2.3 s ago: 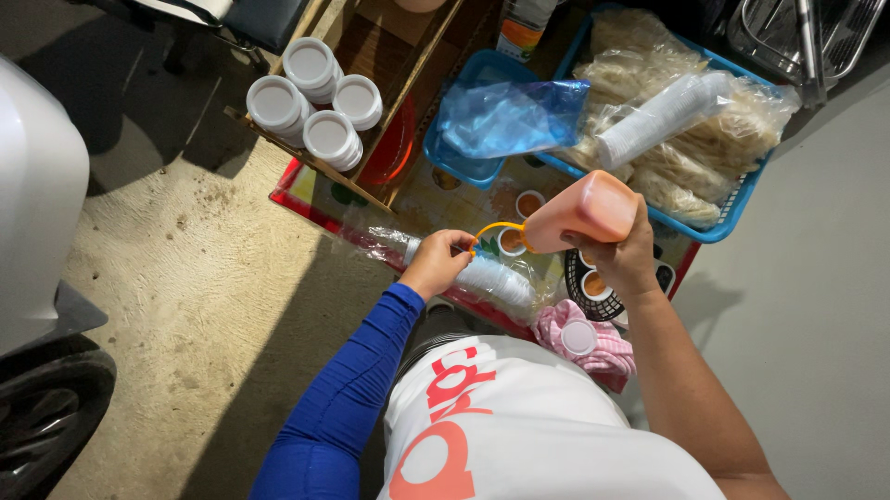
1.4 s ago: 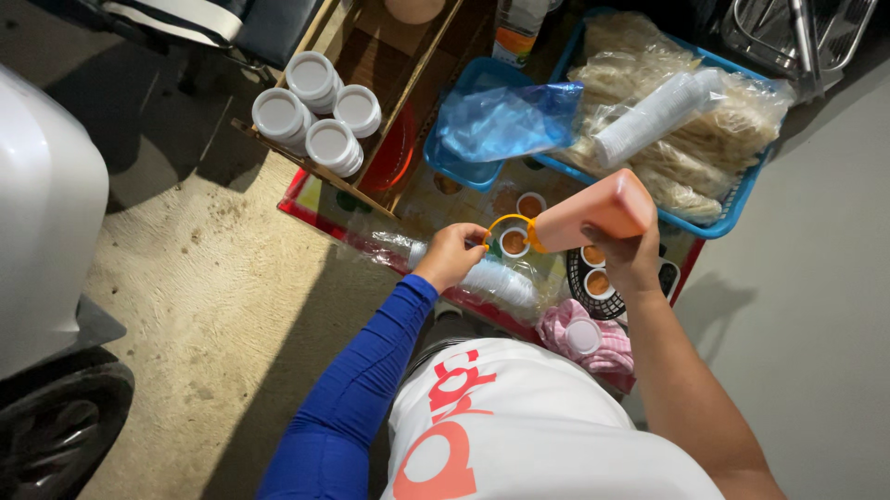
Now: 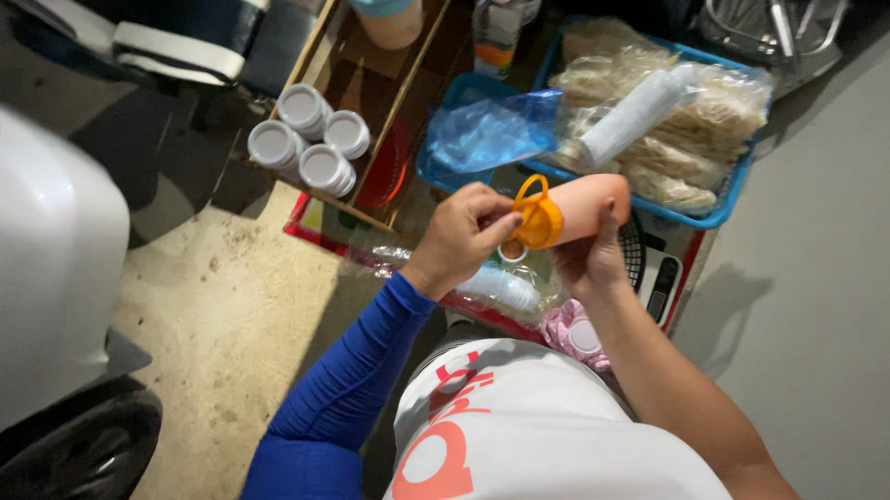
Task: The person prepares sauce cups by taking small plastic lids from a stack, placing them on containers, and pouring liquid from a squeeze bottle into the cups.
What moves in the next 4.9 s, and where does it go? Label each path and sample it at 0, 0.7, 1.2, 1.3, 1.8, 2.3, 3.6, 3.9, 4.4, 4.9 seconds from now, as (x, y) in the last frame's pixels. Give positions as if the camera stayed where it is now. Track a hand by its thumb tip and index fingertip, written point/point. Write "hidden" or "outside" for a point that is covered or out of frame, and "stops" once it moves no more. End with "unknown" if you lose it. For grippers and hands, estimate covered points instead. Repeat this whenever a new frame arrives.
squeeze bottle with orange cap: (570, 212) (450, 243) (454, 237) (454, 234) (467, 216) (448, 227) stops
small white lid: (585, 336) (585, 336) (585, 336) (585, 336) (592, 351) (622, 312) (601, 271) (534, 247) (422, 205) (350, 140)
small sauce cup: (597, 291) (597, 291) (597, 291) (597, 291) (597, 291) (594, 298) (601, 277) (535, 253) (425, 212) (353, 145)
left hand: (512, 221)/(512, 210) (451, 237)/(443, 246) (460, 208)/(449, 214) (458, 206)/(446, 210) (501, 197)/(488, 182) (583, 296)/(580, 295) (585, 268)/(573, 249) (519, 249)/(502, 226) (399, 213)/(387, 191) (270, 222)/(244, 188)
right hand: (617, 206)/(571, 193) (483, 234)/(450, 277) (646, 291)/(632, 287) (636, 313)/(638, 304) (584, 367)/(599, 336) (629, 315)/(632, 302) (600, 243)/(600, 266) (531, 213)/(530, 237) (422, 222)/(418, 202) (352, 136)/(361, 137)

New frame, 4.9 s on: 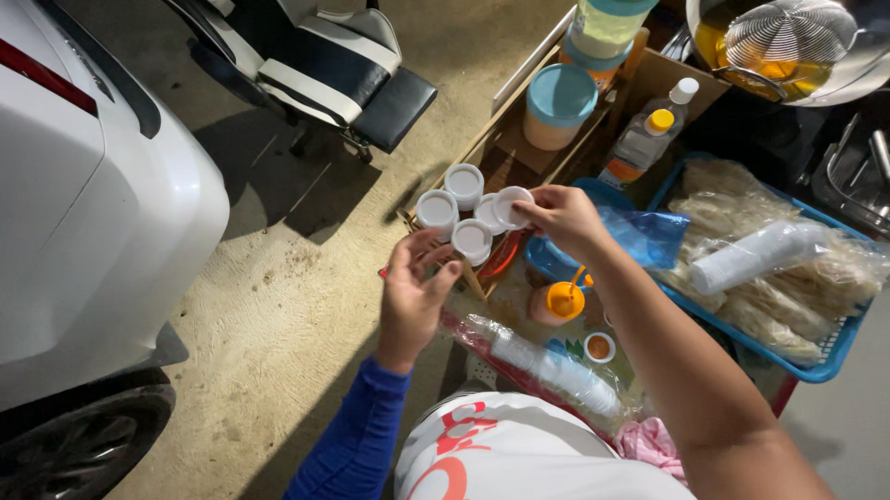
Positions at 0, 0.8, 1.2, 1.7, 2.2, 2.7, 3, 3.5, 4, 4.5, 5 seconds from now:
small white lid: (513, 207) (485, 204) (499, 200) stops
small sauce cup: (513, 211) (486, 210) (499, 204) stops
small stack of white lids: hidden hidden hidden hidden hidden hidden hidden hidden (779, 263) (805, 324) (778, 349)
plastic sleeve of cups: (547, 367) (541, 363) (514, 355) (531, 358) (533, 355) (543, 367) (588, 381) stops
plastic sleeve of lids: (754, 256) (754, 256) (754, 256) (754, 256) (754, 256) (754, 256) (754, 256) (770, 240) (773, 253) (788, 252) (750, 255)
left hand: (456, 267)/(435, 232) (454, 317)/(440, 320) (454, 339)/(469, 335) (499, 341)/(505, 326) (488, 337)/(495, 330) (499, 339)/(490, 341) (722, 310)/(716, 294) (775, 262)/(768, 221) (764, 260)/(786, 249) (766, 245)/(783, 236) (797, 379)/(810, 338)
right hand: (515, 204)/(517, 205) (490, 198)/(508, 190) (528, 371)/(527, 360) (542, 371)/(535, 346) (555, 376)/(559, 350) (840, 298)/(840, 289) (816, 275)/(812, 265) (810, 255)/(799, 249) (778, 282)/(790, 284) (827, 332)/(810, 331) (795, 363)/(772, 345)

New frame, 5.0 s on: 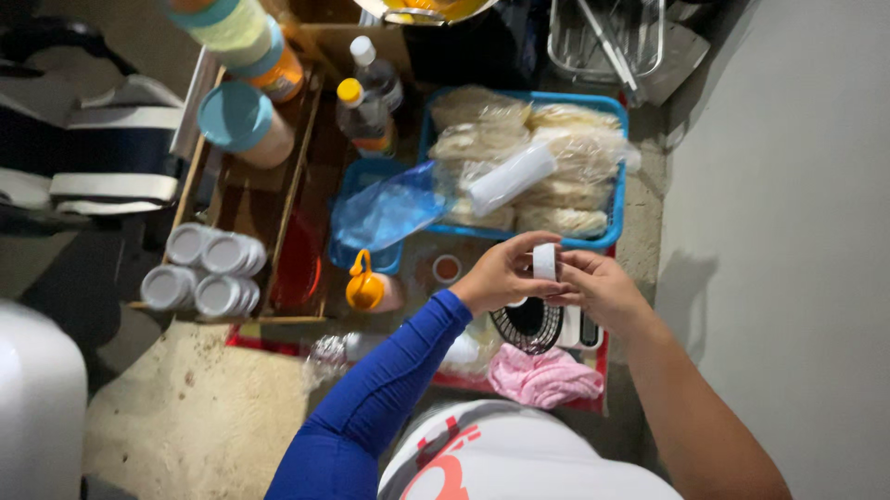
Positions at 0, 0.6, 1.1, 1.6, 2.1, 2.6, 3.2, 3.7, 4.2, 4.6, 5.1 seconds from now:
small sauce cup: (507, 298) (507, 298) (507, 298) (513, 290) (501, 326) (495, 338) (456, 343) (387, 329) (279, 333) (215, 304) (204, 316)
small white lid: hidden (520, 307) (512, 292) (510, 289) (499, 326) (491, 339) (451, 344) (381, 330) (272, 333) (209, 302) (198, 314)
small stack of white lids: (545, 262) (474, 310) (401, 354) (417, 369) (464, 337) (454, 351) (421, 350) (358, 351) (261, 367) (269, 409) (279, 399)
left hand: (555, 289)/(561, 241) (477, 316)/(490, 290) (395, 337)/(411, 330) (429, 358)/(437, 346) (487, 332)/(491, 326) (477, 348)/(484, 342) (439, 341)/(450, 338) (377, 351)/(389, 337) (268, 357)/(288, 341) (251, 391)/(277, 375) (260, 388)/(289, 373)
right hand: (566, 266)/(550, 255) (518, 346)/(512, 283) (504, 311)/(515, 277) (505, 307)/(520, 274) (491, 348)/(498, 299) (500, 304)/(494, 323) (451, 311)/(457, 323) (382, 297)/(392, 313) (280, 318)/(285, 312) (213, 292)/(233, 281) (208, 297)/(231, 287)

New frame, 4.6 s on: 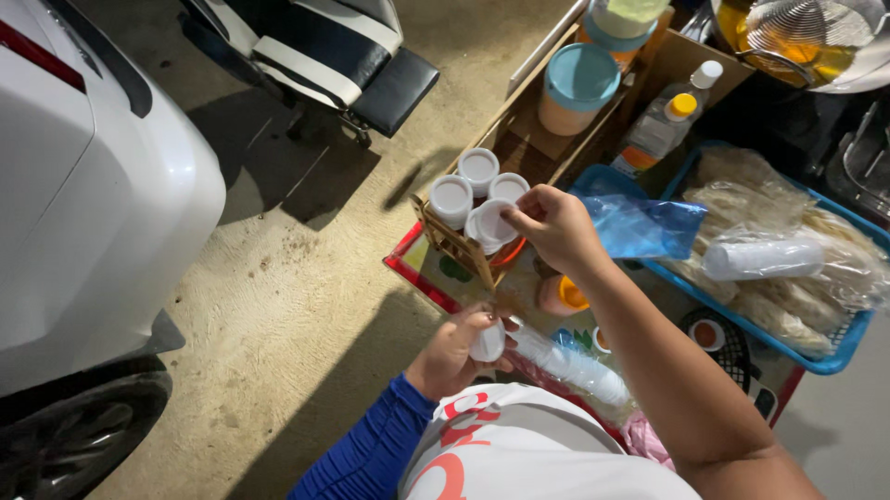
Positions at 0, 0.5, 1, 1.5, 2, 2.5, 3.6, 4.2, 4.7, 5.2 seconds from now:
small sauce cup: (601, 339) (601, 339) (601, 339) (601, 339) (601, 339) (619, 323) (656, 334) (662, 331) (664, 336) (682, 328)
small white lid: hidden hidden hidden (664, 316) (622, 308) (622, 321) (655, 331) (659, 329) (661, 332) (680, 324)
small stack of white lids: (488, 340) (491, 335) (530, 319) (574, 329) (557, 353) (557, 351) (622, 330) (621, 323) (619, 324) (583, 305)
left hand: (484, 316)/(505, 313) (480, 316)/(508, 317) (520, 298)/(548, 300) (581, 313)/(596, 308) (565, 332)/(571, 333) (570, 346)/(576, 335) (641, 344)/(640, 316) (641, 331)/(638, 320) (632, 333)/(632, 322) (603, 314)/(594, 298)
right hand: (504, 213)/(515, 212) (498, 214)/(511, 216) (538, 355)/(529, 292) (646, 335)/(656, 290) (620, 339)/(606, 307) (629, 344)/(617, 306) (656, 353)/(658, 314) (661, 353)/(663, 313) (665, 358)/(663, 317) (680, 349)/(689, 306)

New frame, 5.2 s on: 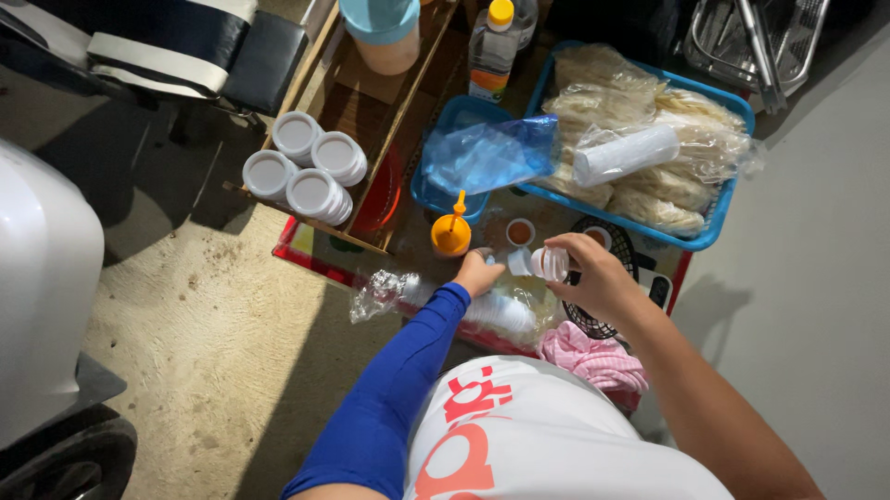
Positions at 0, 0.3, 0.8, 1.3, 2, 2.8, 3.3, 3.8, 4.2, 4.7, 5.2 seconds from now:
small sauce cup: (552, 264) (558, 272) (549, 289) (529, 301) (416, 295) (306, 150) (303, 151) (277, 152) (284, 139) stops
small white lid: (544, 262) (551, 271) (546, 287) (528, 298) (416, 292) (305, 145) (301, 146) (275, 148) (281, 135) stops
small white lid: hidden hidden hidden hidden hidden hidden hidden hidden hidden (552, 239) (512, 231)
small stack of white lids: (487, 258) (503, 298) (512, 305) (494, 316) (376, 307) (322, 338) (342, 320) (356, 317) (383, 287) (480, 274) (441, 334)
left hand: (506, 263)/(497, 248) (517, 281)/(521, 280) (533, 300)/(537, 292) (515, 312)/(523, 303) (389, 296)/(406, 292) (310, 334)/(332, 304) (323, 305)/(350, 291) (341, 300)/(367, 288) (362, 261)/(402, 254) (469, 252)/(490, 240) (418, 312)/(435, 305)
right hand: (549, 286)/(547, 242) (555, 295)/(549, 250) (541, 314)/(536, 261) (521, 273)/(523, 284) (417, 269)/(418, 275) (288, 131)/(316, 129) (301, 135)/(330, 124) (294, 170)/(270, 159) (408, 311)/(363, 251) (545, 273)/(537, 210) (506, 254)/(523, 223)

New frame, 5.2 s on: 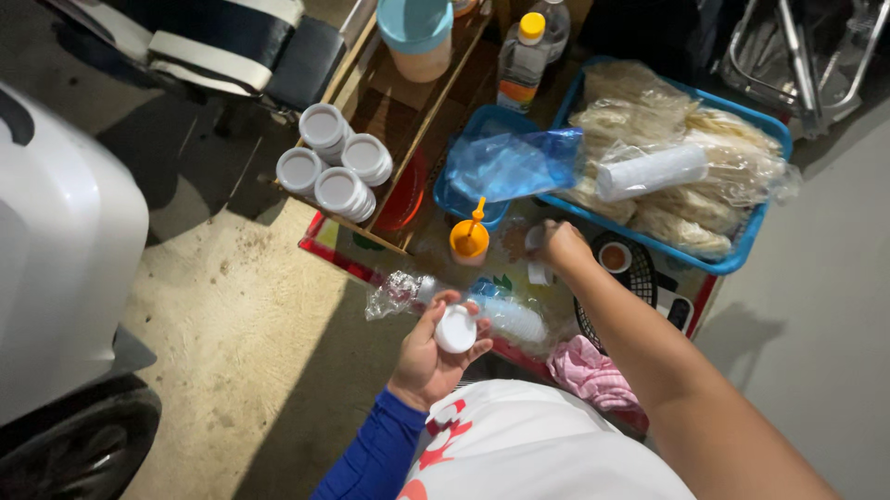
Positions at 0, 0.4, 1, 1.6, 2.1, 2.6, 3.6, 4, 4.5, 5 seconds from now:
small sauce cup: (535, 242) (536, 242) (565, 297) (509, 269) (414, 174) (386, 153) (389, 167) stops
small white lid: (535, 237) (534, 239) (564, 295) (508, 267) (412, 171) (384, 148) (387, 163) stops
small stack of white lids: (456, 328) (471, 336) (530, 313) (469, 292) (408, 317) (390, 323) (371, 323) (362, 316) (378, 309) (382, 312)
left hand: (436, 305)/(453, 300) (474, 306)/(479, 304) (554, 307)/(556, 301) (488, 282)/(497, 277) (412, 287)/(427, 273) (394, 296)/(410, 285) (373, 291)/(390, 286) (353, 289)/(374, 286) (372, 294)/(390, 284) (367, 286)/(395, 286)
right hand: (527, 260)/(547, 230) (535, 255)/(538, 230) (557, 281)/(556, 266) (512, 243)/(503, 261) (408, 162)/(410, 162) (380, 137)/(400, 137) outside outside (415, 24)/outside (479, 77)/(499, 16)

